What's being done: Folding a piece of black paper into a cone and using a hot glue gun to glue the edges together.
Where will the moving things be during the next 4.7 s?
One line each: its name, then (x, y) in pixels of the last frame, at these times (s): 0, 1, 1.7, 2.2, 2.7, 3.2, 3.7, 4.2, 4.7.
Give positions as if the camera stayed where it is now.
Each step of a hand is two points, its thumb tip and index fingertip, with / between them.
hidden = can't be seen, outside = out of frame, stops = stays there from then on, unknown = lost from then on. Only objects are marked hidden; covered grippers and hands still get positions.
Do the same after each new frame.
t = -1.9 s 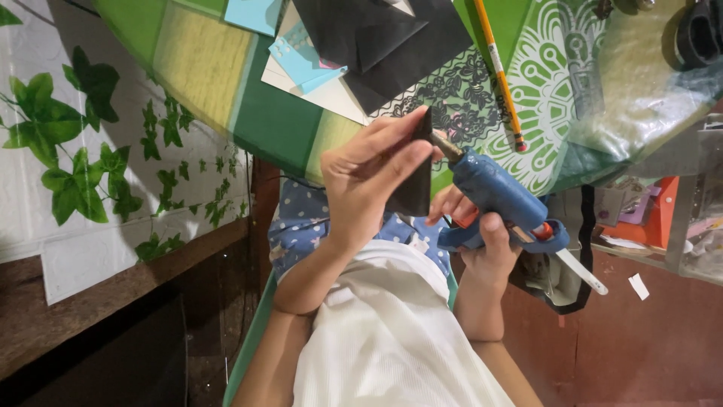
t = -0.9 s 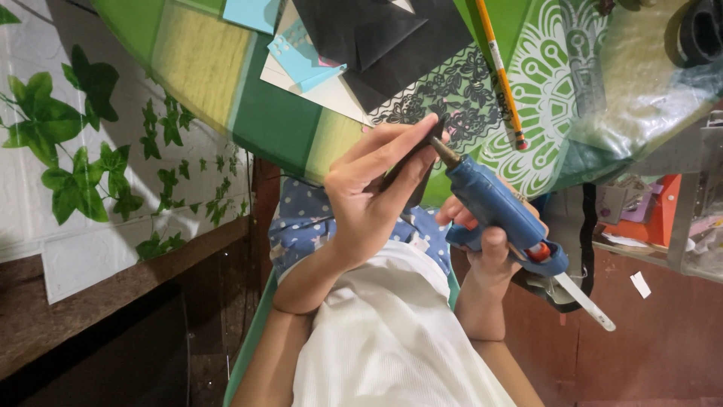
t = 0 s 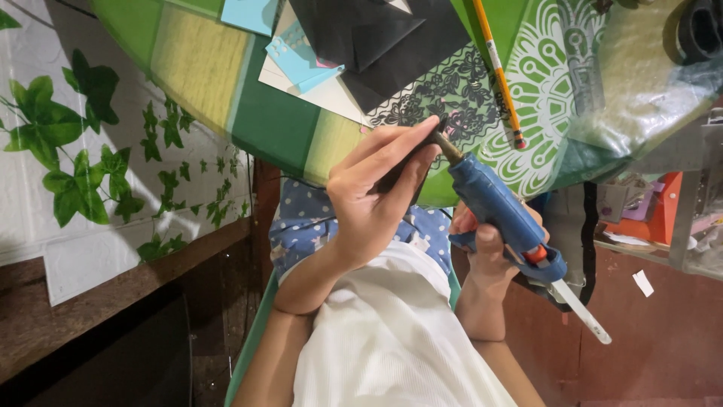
black paper cone: (404, 166) (409, 161) (404, 166) (396, 172) (399, 172) (405, 167) (402, 169) (420, 155) (401, 160)
blue hot glue gun: (497, 210) (513, 213) (497, 209) (494, 208) (489, 213) (497, 210) (494, 211) (543, 227) (494, 209)
right hand: (484, 226)/(463, 224) (504, 233)/(471, 226) (487, 222)/(462, 218) (480, 219)/(465, 227) (463, 216)/(477, 224) (470, 216)/(486, 216) (470, 215)/(487, 222) (526, 245)/(501, 228) (472, 216)/(472, 223)

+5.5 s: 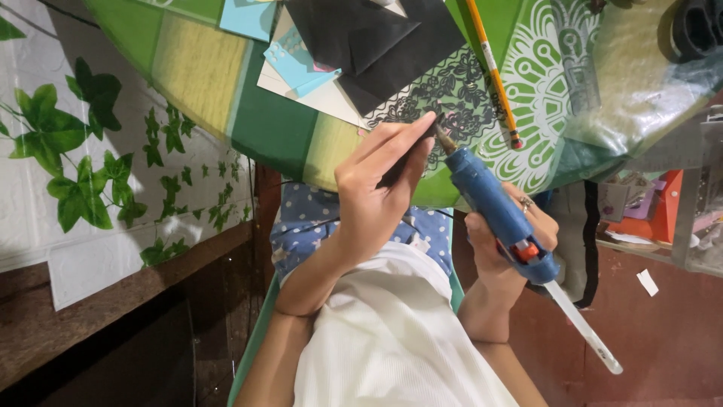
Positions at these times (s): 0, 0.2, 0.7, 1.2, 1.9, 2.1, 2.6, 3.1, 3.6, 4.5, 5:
black paper cone: (400, 165) (401, 165) (405, 160) (428, 178) (445, 190) (446, 189) (455, 190) (445, 190) (442, 190) (451, 190) (448, 199)
blue hot glue gun: (495, 207) (497, 207) (509, 201) (558, 176) (564, 180) (566, 178) (562, 173) (559, 171) (556, 168) (559, 165) (566, 155)
left hand: (429, 143)/(432, 117) (430, 144)/(433, 118) (430, 143)/(432, 116) (456, 175)/(463, 144) (469, 189)/(475, 165) (467, 189)/(475, 168) (461, 174)/(479, 169) (468, 169)/(480, 163) (466, 170)/(479, 161) (467, 178)/(474, 151) (474, 191)/(479, 158)
right hand: (471, 213)/(483, 219) (475, 214)/(490, 222) (486, 203)/(483, 219) (491, 174)/(505, 179) (493, 176)/(510, 188) (496, 177)/(510, 184) (483, 171)/(508, 181) (480, 164)/(504, 178) (481, 169)/(500, 178) (494, 160)/(506, 175) (489, 168)/(519, 170)

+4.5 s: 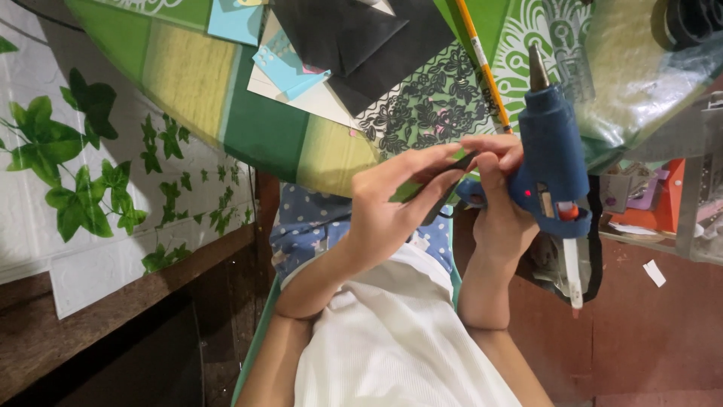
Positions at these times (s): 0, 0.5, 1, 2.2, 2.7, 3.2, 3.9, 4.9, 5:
black paper cone: (443, 188) (441, 197) (434, 187) (438, 178) (445, 172) (450, 176) (397, 164) (428, 171) (418, 172)
blue hot glue gun: (551, 158) (559, 148) (564, 144) (546, 151) (546, 155) (548, 156) (574, 164) (580, 146) (576, 145)
left hand: (457, 175)/(463, 148) (465, 188)/(469, 154) (461, 186)/(466, 166) (446, 166)/(456, 152) (455, 160)/(455, 147) (460, 165)/(461, 156) (416, 149)/(422, 136) (445, 184)/(429, 122) (441, 188)/(407, 111)
right hand: (485, 156)/(498, 170) (481, 164)/(512, 164) (490, 159)/(517, 159) (463, 158)/(494, 167) (463, 154)/(493, 168) (471, 161)/(493, 173) (503, 163)/(519, 172) (500, 158)/(529, 158) (501, 162)/(522, 159)

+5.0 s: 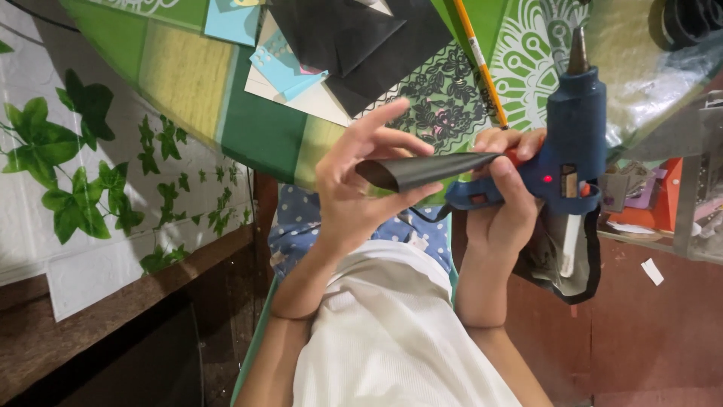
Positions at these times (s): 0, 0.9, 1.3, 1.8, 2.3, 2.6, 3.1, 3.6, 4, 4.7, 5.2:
black paper cone: (416, 172) (374, 124) (367, 127) (404, 144) (450, 161) (427, 177) (380, 143) (369, 132) (368, 142) (393, 163) (365, 178)
blue hot glue gun: (574, 144) (519, 160) (506, 155) (533, 166) (537, 161) (531, 169) (539, 173) (535, 177) (526, 174) (520, 156) (502, 126)
left hand: (439, 187)/(404, 110) (426, 162)/(407, 115) (416, 159)/(398, 112) (420, 144)/(404, 118) (420, 141)/(429, 132) (433, 144)/(435, 125) (443, 176)/(428, 125) (426, 187)/(436, 129) (432, 183)/(431, 163) (448, 186)/(446, 168) (408, 200)/(403, 178)
right hand: (499, 161)/(520, 158) (453, 164)/(472, 168) (453, 160)/(457, 172) (490, 168)/(480, 175) (479, 173)/(491, 175) (460, 173)/(481, 175) (475, 177)/(489, 178) (486, 187)/(487, 185) (501, 195)/(485, 187) (534, 186)/(486, 144) (488, 161)/(468, 118)

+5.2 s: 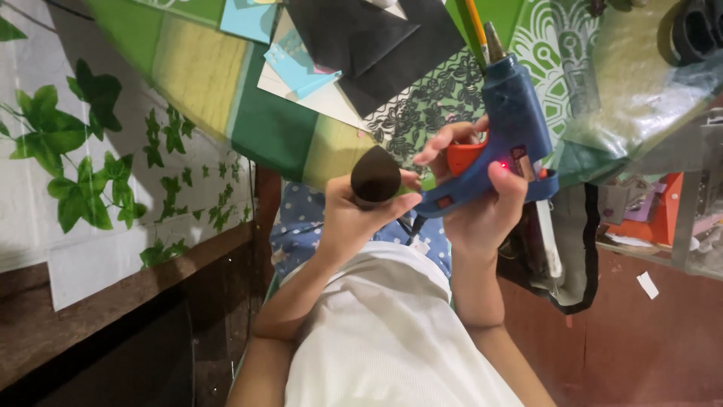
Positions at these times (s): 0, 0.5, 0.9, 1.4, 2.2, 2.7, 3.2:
black paper cone: (375, 177) (367, 176) (367, 211) (404, 201) (479, 165) (475, 156) (448, 139)
blue hot glue gun: (514, 131) (485, 132) (505, 151) (516, 176) (577, 156) (577, 160) (520, 157)
small white ball: (384, 2) (384, 2) (384, 2) (384, 2) outside (446, 29) (435, 159)
left hand: (417, 201)/(413, 179) (411, 212)/(403, 184) (416, 212)/(400, 193) (405, 206)/(406, 198) (377, 4)/outside (443, 54)/(433, 16) (434, 168)/(437, 158)
right hand: (499, 165)/(480, 122) (460, 167)/(444, 117) (486, 173)/(465, 148) (456, 191)/(476, 167) (519, 155)/(541, 136) (510, 155)/(533, 139) (460, 143)/(474, 139)

